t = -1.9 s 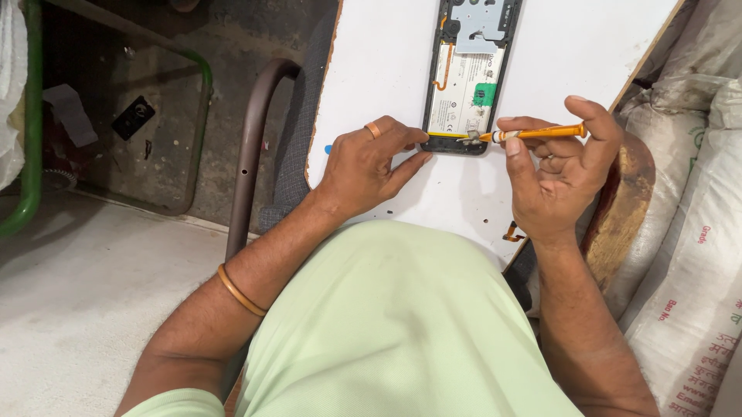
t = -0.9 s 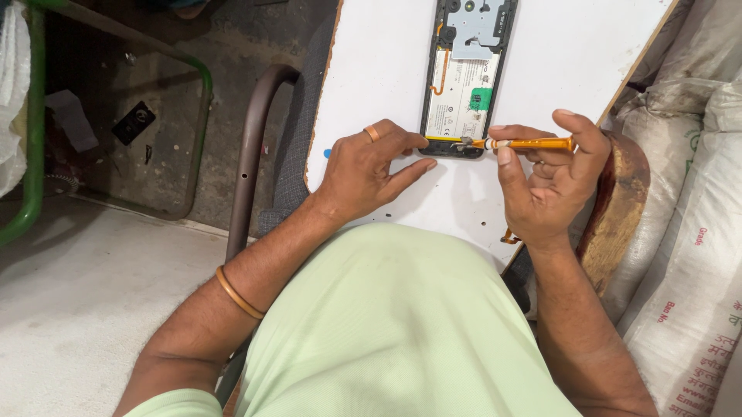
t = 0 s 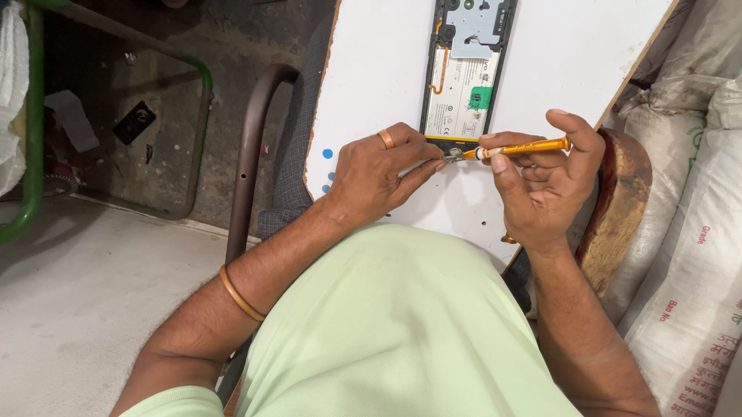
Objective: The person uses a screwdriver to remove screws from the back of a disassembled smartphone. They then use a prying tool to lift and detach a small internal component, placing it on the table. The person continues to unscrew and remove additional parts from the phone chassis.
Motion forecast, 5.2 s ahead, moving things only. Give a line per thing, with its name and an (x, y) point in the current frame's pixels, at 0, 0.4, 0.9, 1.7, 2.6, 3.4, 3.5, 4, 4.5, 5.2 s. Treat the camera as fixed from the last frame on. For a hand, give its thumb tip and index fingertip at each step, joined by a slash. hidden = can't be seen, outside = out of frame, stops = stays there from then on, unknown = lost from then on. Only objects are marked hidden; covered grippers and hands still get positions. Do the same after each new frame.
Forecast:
orange precision screwdriver: (512, 149) (500, 164) (525, 146) (506, 156) (463, 145) (464, 148) (468, 149) (453, 156) (472, 144) (474, 140)
left hand: (439, 166)/(436, 158) (439, 166)/(435, 157) (432, 159)/(428, 140) (431, 161)/(426, 140) (427, 164)/(420, 148) stops
right hand: (500, 154)/(546, 126) (488, 171)/(550, 137) (510, 152)/(580, 125) (494, 159)/(548, 131) (455, 148)/(464, 120) (448, 152)/(467, 126) (446, 150)/(472, 124) (444, 161)/(455, 144) (458, 153)/(481, 123) (455, 151)/(483, 113)

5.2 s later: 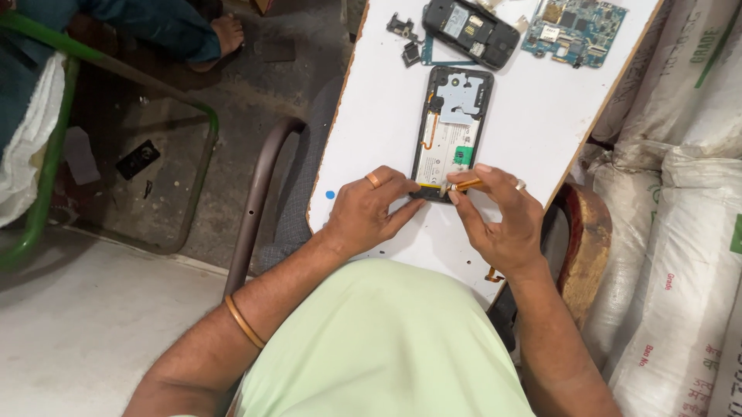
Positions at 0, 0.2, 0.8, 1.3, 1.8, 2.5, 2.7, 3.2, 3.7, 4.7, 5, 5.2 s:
orange precision screwdriver: (466, 184) (457, 188) hidden hidden (460, 200) (467, 191) (468, 197) (473, 181) (469, 192) (465, 185) (462, 189) (454, 198)
right hand: (448, 193)/(474, 163) (445, 194)/(467, 176) (449, 188)/(460, 169) (441, 174)/(456, 151) (450, 208)/(467, 186) (452, 194)/(474, 170) (456, 203)/(476, 180) (455, 188)/(485, 166) (451, 198)/(479, 170) (448, 189)/(476, 167) (444, 189)/(467, 171) (443, 194)/(462, 181)

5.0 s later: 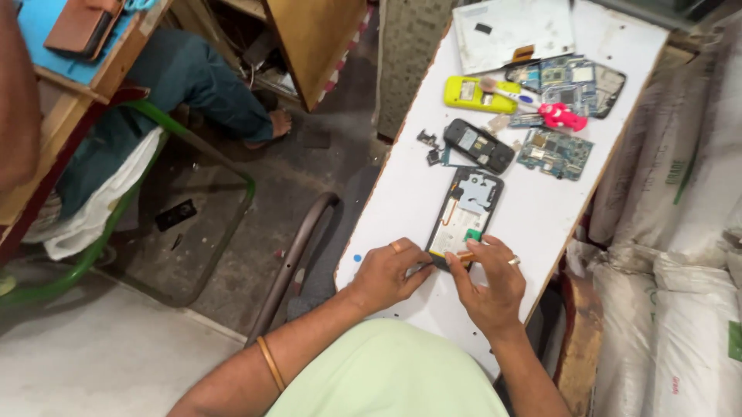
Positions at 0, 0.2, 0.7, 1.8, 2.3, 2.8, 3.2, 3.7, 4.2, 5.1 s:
opened black smartphone with white battery: (465, 218) (465, 215) (466, 217) (483, 221) (483, 221) (483, 221) (483, 221) (483, 221) (476, 222) (471, 229)
right hand: (452, 257)/(471, 243) (451, 260)/(467, 249) (455, 255)/(481, 235) (450, 273)/(467, 265) (457, 273)/(479, 263) (452, 278)/(476, 265) (454, 282)/(467, 273) (440, 273)/(451, 262) (447, 267)/(461, 261) (446, 277)/(455, 274)

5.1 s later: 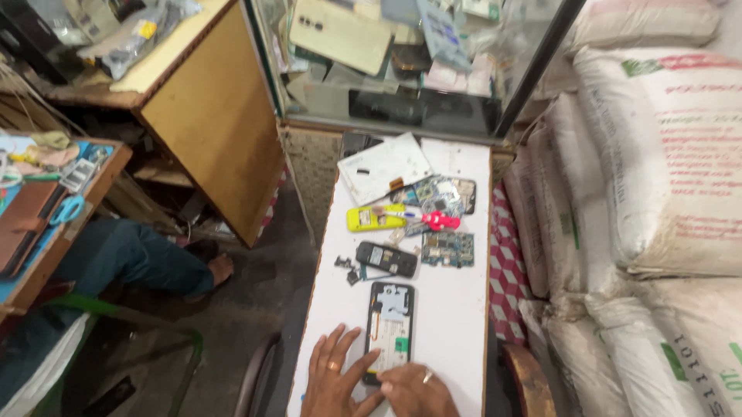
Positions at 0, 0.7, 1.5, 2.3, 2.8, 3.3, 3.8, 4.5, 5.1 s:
orange precision screwdriver: hidden (460, 325) (442, 344) (438, 347) (434, 347) (432, 349) (437, 349) stops
opened black smartphone with white battery: (390, 331) (386, 332) (378, 373) (377, 388) stops
left hand: (385, 390)/(376, 351) (390, 398)/(376, 355) (385, 390)/(379, 370) (404, 387)/(396, 361) (405, 381)/(400, 373) (398, 381)/(392, 373) (402, 376)/(403, 364) (396, 367)/(397, 363) (399, 362)/(401, 353)
right hand: (386, 384)/(390, 380) (449, 328)/(474, 297) (453, 335)/(445, 307) (443, 335)/(451, 318) (437, 339)/(447, 322) (435, 346)/(444, 328) (438, 343)/(449, 327) stops

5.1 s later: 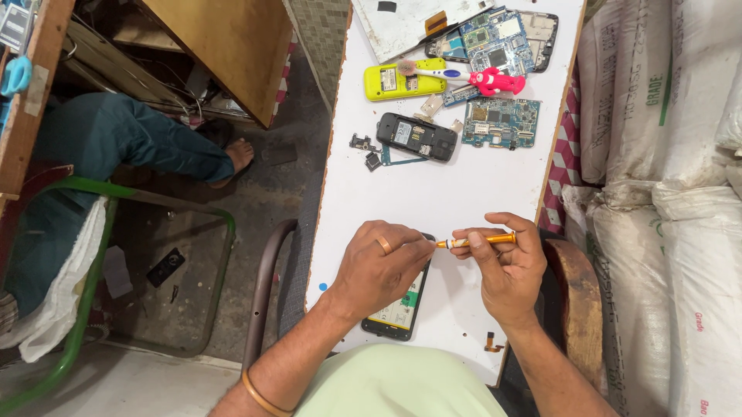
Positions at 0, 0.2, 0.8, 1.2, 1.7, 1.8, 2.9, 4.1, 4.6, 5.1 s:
orange precision screwdriver: (473, 241) (471, 241) (485, 230) (478, 237) (475, 236) (475, 236) (474, 242) (488, 248) stops
left hand: (427, 258)/(430, 250) (422, 254)/(426, 247) (396, 244)/(392, 240) (430, 266)/(429, 248) (417, 257)/(417, 251) (424, 263)/(419, 247) outside (420, 244)/(418, 267) stops
right hand: (476, 237)/(486, 217) (472, 239)/(482, 216) (490, 228)/(513, 200) (479, 239)/(500, 209) (480, 236)/(497, 207) (480, 235)/(497, 206) (482, 235)/(498, 207) (501, 249)/(523, 220) (501, 247)/(521, 218) (496, 251)/(520, 224)

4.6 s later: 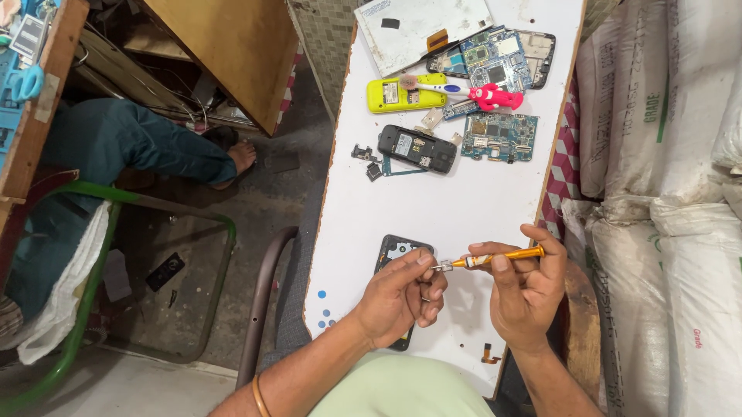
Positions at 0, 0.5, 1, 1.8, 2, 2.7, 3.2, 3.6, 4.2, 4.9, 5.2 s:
orange precision screwdriver: (489, 258) (490, 260) (493, 260) (493, 240) (500, 233) (504, 213) (517, 182) (514, 179) (510, 180) (516, 173) (518, 175)
opened black smartphone with white battery: (400, 291) (400, 291) (400, 291) (401, 276) (393, 269) (405, 227) (413, 217) (419, 210) stops
left hand: (424, 254)/(421, 276) (426, 252)/(425, 274) (413, 247)/(413, 273) (413, 311)/(416, 279) (411, 303)/(409, 255) (416, 261)/(399, 214) (440, 241)/(430, 200) (443, 239)/(433, 200) stops
right hand: (502, 258)/(522, 229) (498, 262)/(521, 236) (501, 259)/(525, 233) (499, 240)/(519, 210) (501, 235)/(550, 201) (505, 211)/(548, 184) (515, 181)/(563, 156) (509, 182)/(556, 157) (505, 182)/(550, 158) (515, 172)/(557, 145) (515, 175)/(560, 150)

